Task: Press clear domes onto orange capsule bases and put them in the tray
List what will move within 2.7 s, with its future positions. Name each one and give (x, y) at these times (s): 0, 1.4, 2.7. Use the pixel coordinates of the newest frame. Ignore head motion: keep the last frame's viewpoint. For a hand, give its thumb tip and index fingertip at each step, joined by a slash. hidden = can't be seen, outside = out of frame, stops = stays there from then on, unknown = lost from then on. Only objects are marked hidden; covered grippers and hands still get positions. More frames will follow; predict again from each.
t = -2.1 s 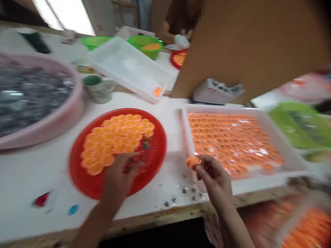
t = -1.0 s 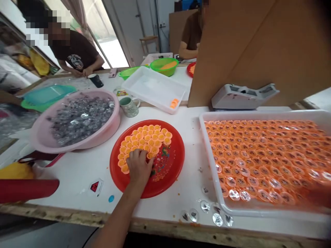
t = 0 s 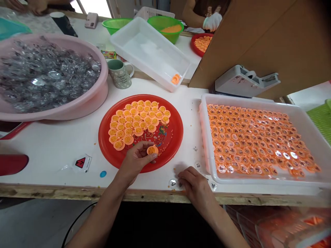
orange capsule base: (152, 151) (163, 153) (168, 155)
clear dome: (181, 183) (174, 162) (169, 153)
left hand: (159, 153)/(155, 145) (163, 151)/(163, 147) (169, 155)/(170, 146)
right hand: (182, 178)/(176, 179) (176, 159)/(178, 157) (173, 155)/(174, 151)

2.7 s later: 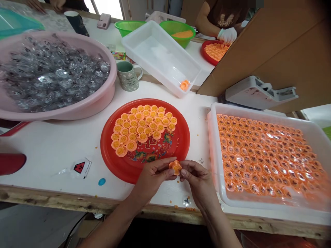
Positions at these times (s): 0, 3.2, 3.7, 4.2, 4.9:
orange capsule base: (175, 168) (318, 188) hidden hidden hidden
clear dome: (176, 167) (323, 187) hidden hidden hidden
right hand: (181, 170)/(181, 164) (321, 186)/(326, 192) unknown

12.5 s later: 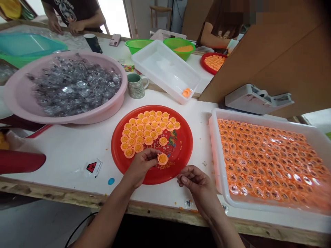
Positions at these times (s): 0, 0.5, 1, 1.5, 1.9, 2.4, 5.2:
orange capsule base: (162, 159) (159, 163) (159, 159) (164, 161) (169, 165) (172, 169) hidden
clear dome: (180, 179) (164, 164) (169, 163) (167, 162) (170, 163) (172, 167) hidden
left hand: (161, 160)/(161, 154) (160, 161)/(162, 158) (159, 153)/(162, 151) (164, 157)/(168, 153) (173, 169)/(175, 158) (171, 173)/(177, 162) unknown
right hand: (181, 177)/(182, 173) (166, 165)/(168, 161) (170, 161)/(172, 159) (169, 164)/(172, 160) (171, 168)/(176, 165) (177, 172)/(175, 174) unknown

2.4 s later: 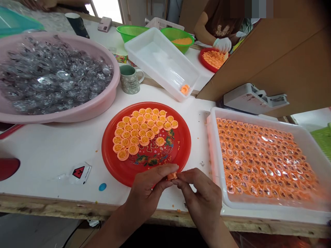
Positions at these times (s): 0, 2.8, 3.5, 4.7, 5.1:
orange capsule base: (160, 141) (160, 141) (155, 148) (156, 162) (157, 161)

